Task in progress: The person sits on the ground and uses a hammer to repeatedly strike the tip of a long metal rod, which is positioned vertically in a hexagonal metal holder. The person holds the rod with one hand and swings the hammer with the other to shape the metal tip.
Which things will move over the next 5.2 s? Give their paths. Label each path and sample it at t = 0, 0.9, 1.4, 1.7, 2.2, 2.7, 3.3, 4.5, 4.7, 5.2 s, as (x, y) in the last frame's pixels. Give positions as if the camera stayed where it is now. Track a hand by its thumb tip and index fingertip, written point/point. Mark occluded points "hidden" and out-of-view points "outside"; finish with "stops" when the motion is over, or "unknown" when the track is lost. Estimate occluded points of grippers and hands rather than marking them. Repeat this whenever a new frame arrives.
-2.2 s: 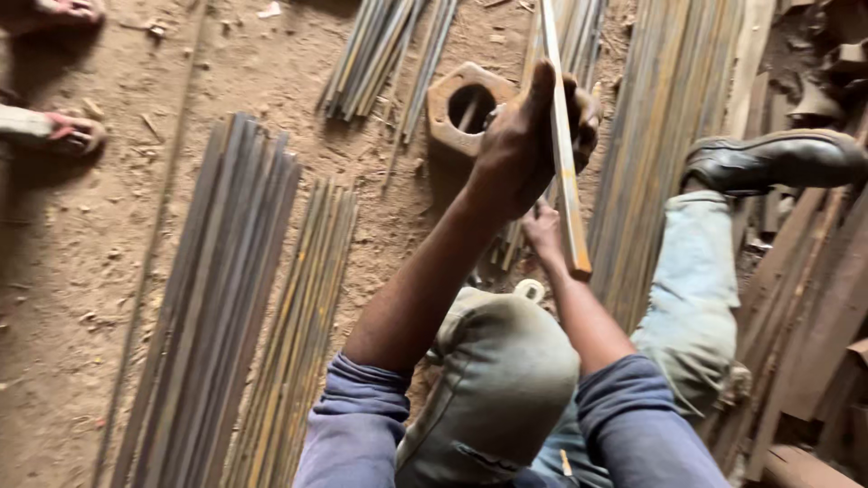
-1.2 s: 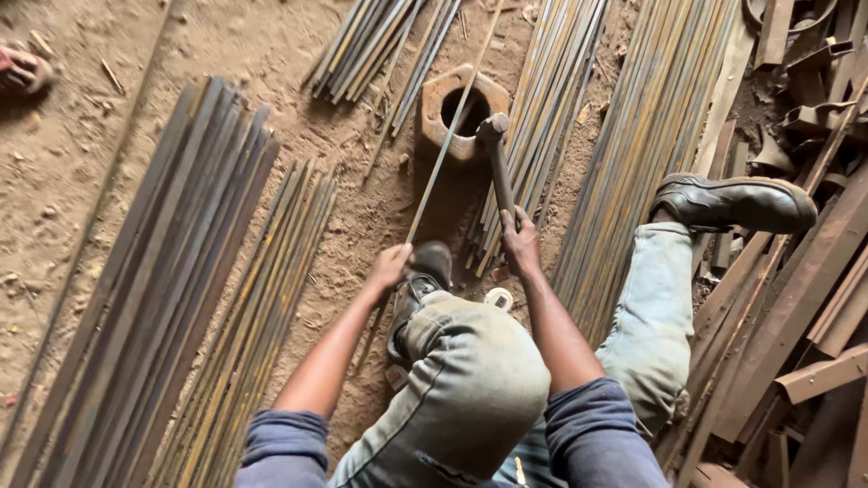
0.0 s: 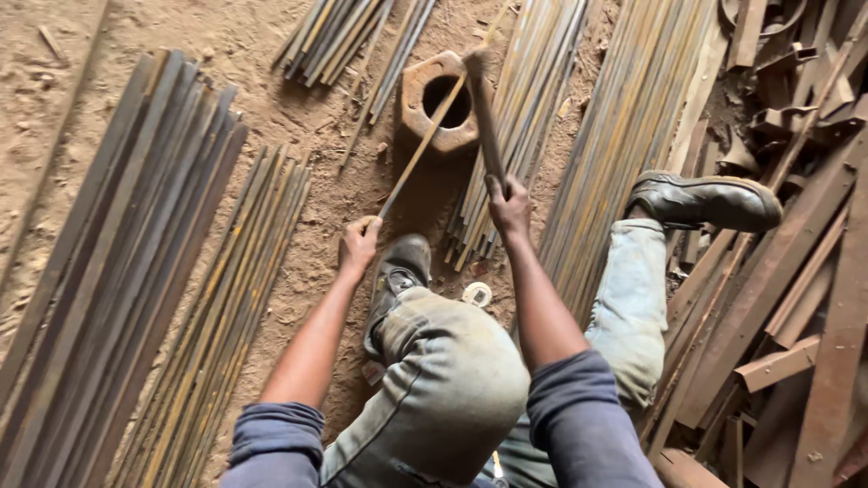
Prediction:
long thin metal rod: (429, 138) (432, 140) (411, 186) (425, 148) (438, 130) (539, 130) (703, 104) (430, 137) (421, 156) (421, 160)
hammer: (487, 125) (537, 83) (485, 141) (493, 171) (493, 177) (488, 130) (492, 151) (493, 181) (511, 165) (478, 135)
left hand: (378, 220)/(377, 220) (360, 273)/(364, 284) (330, 333)/(338, 341) (357, 282)/(354, 272) (389, 230)/(392, 235) (513, 168)/(530, 191) (678, 147)/(706, 177) (394, 226)/(393, 231) (368, 266)/(369, 275) (357, 297)/(361, 305)
right hand: (494, 172)/(493, 186) (533, 153)/(520, 170) (494, 189)/(492, 196) (496, 218)/(493, 227) (499, 221)/(501, 230) (497, 225)/(495, 232) (500, 231)/(505, 232) (498, 225)/(494, 243) (517, 220)/(506, 236) (488, 187)/(487, 195)

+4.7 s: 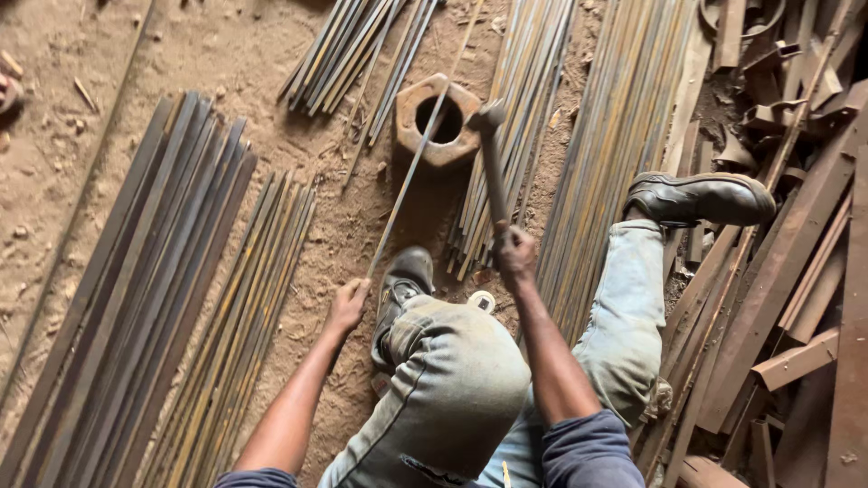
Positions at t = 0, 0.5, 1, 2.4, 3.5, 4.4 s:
long thin metal rod: (411, 174) (412, 178) (425, 179) (432, 156) (394, 193) (426, 151)
hammer: (494, 174) (462, 150) (476, 187) (481, 188) (490, 105) (488, 187)
left hand: (367, 281)/(368, 290) (357, 311)/(362, 320) (402, 240)/(413, 253) (432, 173)/(432, 173) (322, 339)/(323, 336) (352, 300)/(341, 285)
right hand: (503, 225)/(495, 242) (475, 197)/(476, 205) (479, 228)/(493, 236) (478, 233)/(482, 245) (503, 161)/(487, 178) (500, 227)/(489, 251)

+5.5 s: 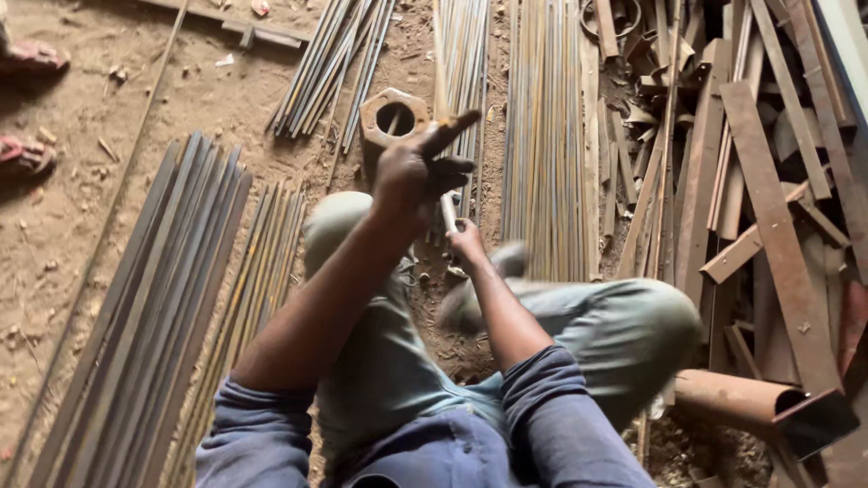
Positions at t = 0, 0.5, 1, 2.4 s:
long thin metal rod: (439, 75) (501, 61) (481, 50) (379, 166)
hammer: (449, 214) (439, 210) hidden (419, 139)
left hand: (437, 136)/(453, 121) (505, 108)/(534, 118) (488, 98)/(515, 114) (349, 284)/(349, 298)
right hand: (446, 234)/(454, 221) (454, 206)/(451, 199) (464, 240)/(467, 234) (433, 172)/(439, 149)

